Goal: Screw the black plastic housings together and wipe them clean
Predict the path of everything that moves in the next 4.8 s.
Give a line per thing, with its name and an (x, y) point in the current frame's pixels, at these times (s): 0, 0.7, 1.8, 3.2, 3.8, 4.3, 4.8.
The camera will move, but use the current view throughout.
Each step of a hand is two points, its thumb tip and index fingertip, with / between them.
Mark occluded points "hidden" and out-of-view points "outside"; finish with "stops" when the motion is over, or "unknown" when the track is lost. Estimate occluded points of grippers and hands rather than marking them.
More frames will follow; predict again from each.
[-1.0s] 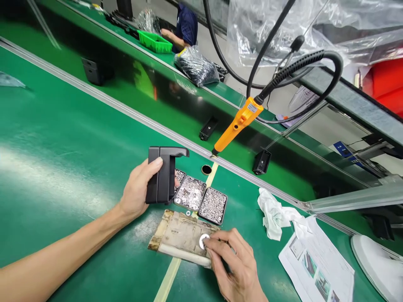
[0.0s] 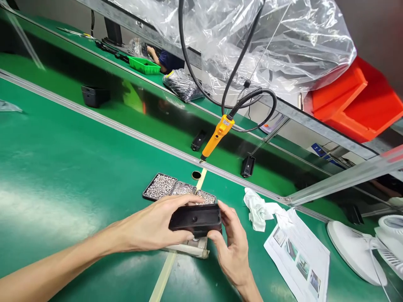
black plastic housing: (196, 220) (195, 239) (194, 239) (194, 238) (196, 233) stops
left hand: (188, 230)/(206, 202) (187, 241)/(200, 217) (187, 254)/(201, 216) (187, 262)/(201, 216) (181, 203)/(186, 199) (192, 200)/(185, 200) (187, 197)/(186, 201)
right hand: (213, 231)/(220, 204) (212, 255)/(212, 227) (205, 255)/(209, 222) (207, 254)/(207, 224) (228, 245)/(219, 217) (226, 225)/(217, 213) (225, 221)/(217, 214)

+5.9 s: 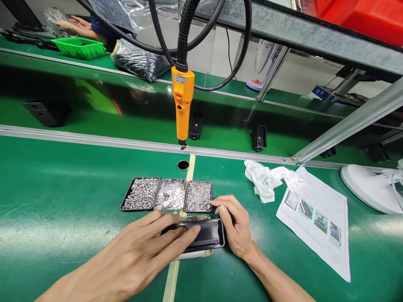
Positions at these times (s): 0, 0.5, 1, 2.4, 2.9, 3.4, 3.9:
orange electric screwdriver: (183, 103) (183, 103) (183, 103) (174, 105) (181, 143) (128, 162) (103, 169)
left hand: (162, 250)/(197, 233) (169, 271)/(188, 234) (175, 283)/(195, 236) (143, 187)/(149, 196) (163, 204)/(168, 208) (164, 213)/(167, 210) (161, 213)/(160, 205)
right hand: (222, 208)/(211, 205) (222, 208)/(211, 205) (221, 207)/(210, 204) (170, 113)/(184, 102) (194, 127)/(184, 133) (162, 151)/(156, 159) (144, 163)/(142, 168)

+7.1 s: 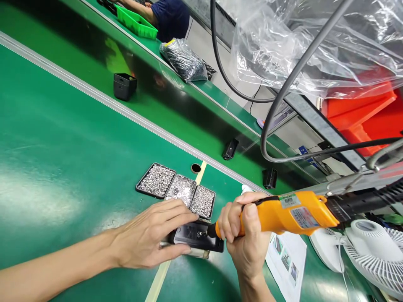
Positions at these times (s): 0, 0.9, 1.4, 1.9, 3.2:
black plastic housing: (198, 237) (195, 234) (202, 235) (181, 199) (182, 191)
orange electric screwdriver: (271, 216) (258, 216) (251, 151) (247, 124) (247, 124)
white wiping cloth: (246, 190) (246, 190) (246, 190) (247, 201) (189, 196)
left hand: (187, 244)/(198, 220) (187, 243)/(200, 222) (199, 254)/(212, 229) (187, 187)/(187, 181) (183, 180)/(189, 182)
right hand: (250, 201)/(243, 203) (228, 215)/(228, 227) (231, 163)/(237, 148) (251, 211)/(246, 208) (190, 207)/(188, 192)

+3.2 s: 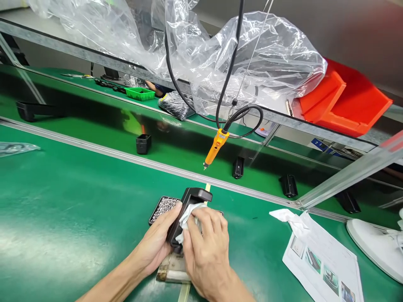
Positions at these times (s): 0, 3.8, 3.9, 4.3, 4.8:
black plastic housing: (186, 216) (179, 152) stops
black plastic housing: (144, 143) (142, 143) (134, 136) (144, 175) (158, 195)
white wiping cloth: (190, 219) (250, 226) stops
left hand: (183, 205)/(191, 206) (144, 143)/(142, 136) (139, 146)/(129, 135) (134, 172)/(137, 163) (154, 189)/(160, 185)

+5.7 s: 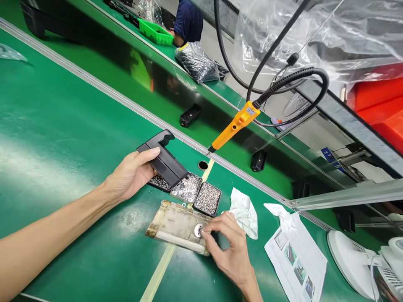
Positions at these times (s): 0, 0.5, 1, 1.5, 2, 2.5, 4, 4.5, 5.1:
black plastic housing: (162, 159) (163, 160) (167, 164) (180, 176) (224, 235) (220, 220) (199, 229) (202, 231) (202, 231)
left hand: (160, 149)/(166, 151) (160, 151)/(167, 150) (162, 152)/(170, 153) (172, 162)/(184, 161) (217, 252)/(241, 201) (195, 229)/(216, 201) (181, 234)/(201, 209) (193, 190)/(188, 195) (198, 185)/(191, 191)
right hand: (209, 231)/(206, 232) (208, 235)/(202, 229) (213, 231)/(206, 228) (208, 224)/(213, 208) (225, 270)/(249, 210) (237, 234)/(252, 212) (219, 252)/(217, 225) (246, 226)/(239, 206) (237, 217)/(228, 206)

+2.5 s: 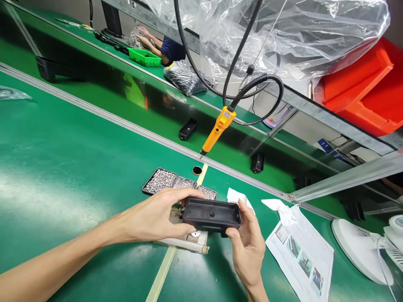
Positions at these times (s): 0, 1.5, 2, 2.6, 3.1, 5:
black plastic housing: (211, 216) (194, 228) (197, 229) stops
left hand: (188, 226)/(206, 199) (179, 236)/(195, 210) (186, 192)/(183, 199) (190, 188)/(185, 195) (188, 220)/(192, 229) unknown
right hand: (229, 227)/(241, 205) (215, 247)/(210, 222) (240, 221)/(233, 204) (232, 214)/(223, 205) (230, 213)/(222, 207) unknown

